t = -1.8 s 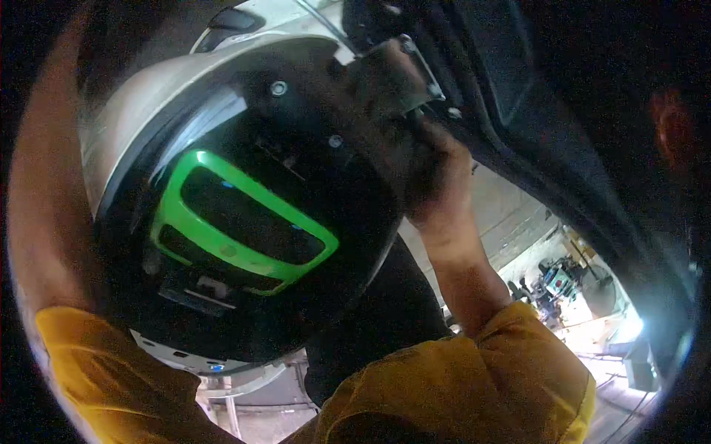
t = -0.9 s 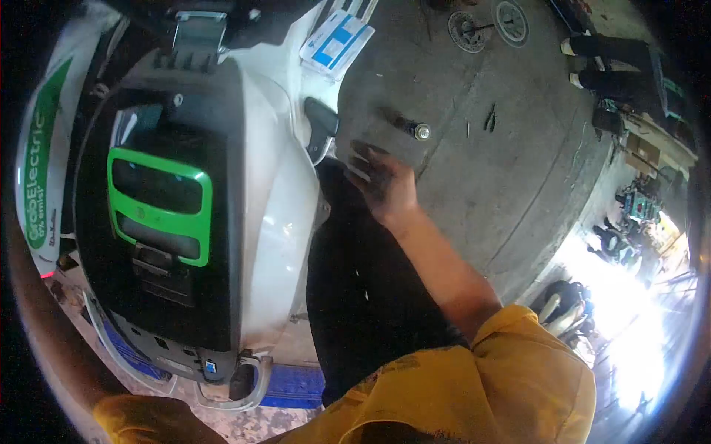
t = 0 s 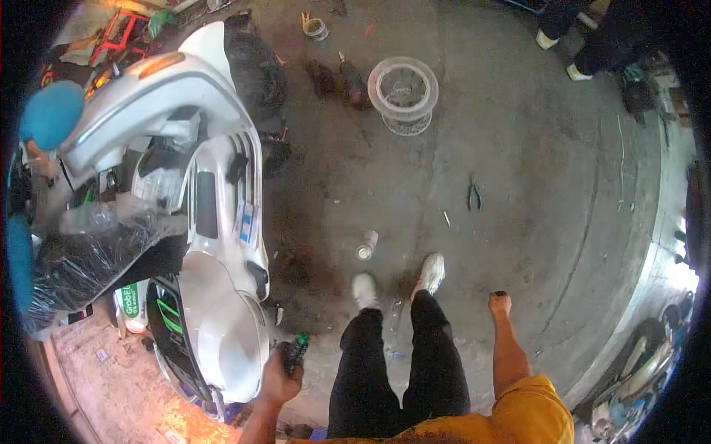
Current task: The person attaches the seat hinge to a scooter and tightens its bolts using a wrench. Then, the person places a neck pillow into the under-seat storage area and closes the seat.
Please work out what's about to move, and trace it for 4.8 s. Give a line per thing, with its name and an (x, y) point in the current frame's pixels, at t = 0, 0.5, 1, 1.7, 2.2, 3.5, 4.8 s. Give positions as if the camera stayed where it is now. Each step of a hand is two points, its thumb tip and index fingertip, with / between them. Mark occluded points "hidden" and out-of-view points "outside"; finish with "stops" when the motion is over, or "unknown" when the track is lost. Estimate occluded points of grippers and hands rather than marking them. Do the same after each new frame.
T-handle socket wrench: hidden outside outside outside outside (224, 326) (222, 278)
long screwdriver with green and black handle: (295, 353) (336, 307) (321, 216) (385, 157) (356, 244) (296, 435) (147, 296)
left hand: (298, 363)/(291, 348) (351, 314)/(337, 309) (336, 204)/(333, 212) (413, 140)/(424, 152) (372, 231)/(372, 240) (281, 428)/(279, 420) (100, 321)/(101, 317)
right hand: (491, 290)/(494, 294) (481, 106)/(485, 107) (438, 5)/(444, 8) outside outside (249, 321)/(251, 319) (246, 287)/(248, 286)

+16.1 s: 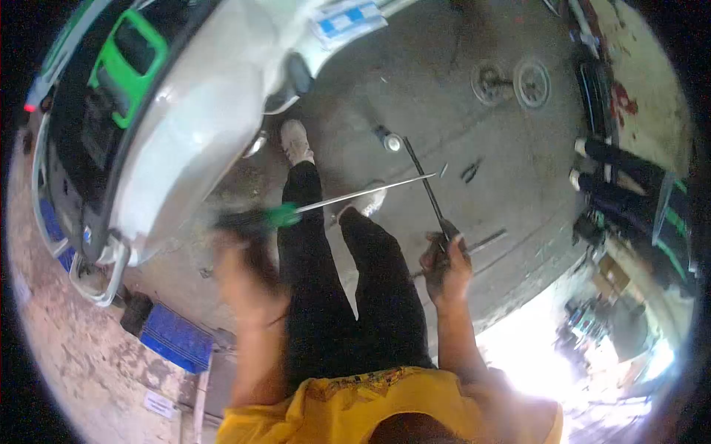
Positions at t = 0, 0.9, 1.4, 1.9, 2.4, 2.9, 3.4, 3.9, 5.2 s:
T-handle socket wrench: (432, 200) (459, 104) (559, 75) (556, 16) outside outside hidden hidden hidden
long screwdriver with green and black handle: (294, 211) (454, 134) (548, 114) (540, 31) (554, 15) (554, 15) hidden hidden hidden
left hand: (221, 234)/(235, 212) (443, 146)/(437, 140) (425, 117)/(418, 120) (456, 126)/(448, 132) (483, 138)/(478, 145) (444, 188)/(436, 191) (347, 314)/(346, 313) (338, 294)/(333, 290) (97, 111)/(93, 104)
right hand: (463, 229)/(442, 220) (476, 122)/(475, 120) (581, 97)/(578, 95) (574, 32)/(567, 24) (559, 54)/(553, 54) (576, 103)/(575, 103) (472, 182)/(475, 171) (428, 166)/(433, 151) outside

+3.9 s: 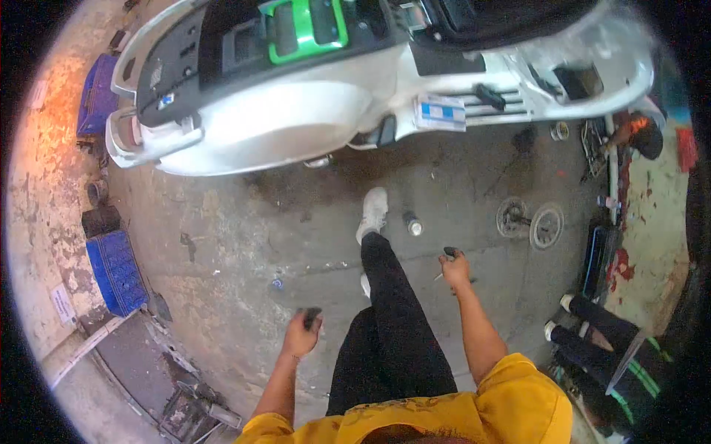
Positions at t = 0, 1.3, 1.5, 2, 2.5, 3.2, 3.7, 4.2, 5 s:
left hand: (319, 315)/(315, 311) (296, 33)/(291, 26) (291, 19)/(288, 17) outside outside outside outside outside (562, 184)/(563, 180)
right hand: (440, 254)/(449, 245) (568, 130)/(567, 139) unknown

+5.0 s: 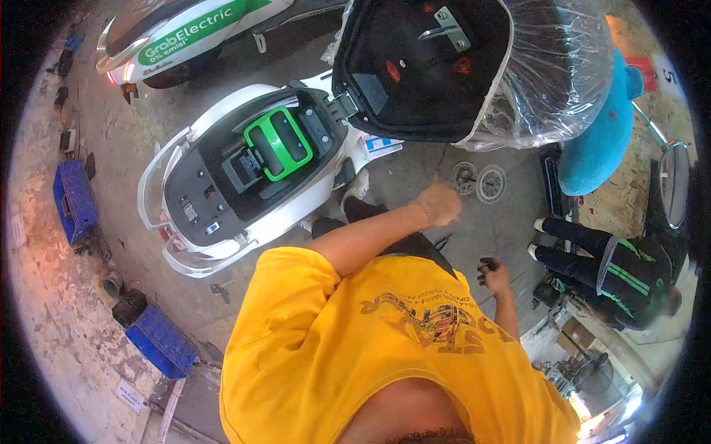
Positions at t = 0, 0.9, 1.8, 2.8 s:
blue U-shaped neck pillow: (601, 135) (601, 135) (612, 118) hidden
left hand: (449, 215)/(452, 210) (395, 135)/(388, 122) (315, 204)/(311, 194) (244, 248)/(240, 240)
right hand: (481, 264)/(481, 259) (680, 205)/(679, 189) unknown

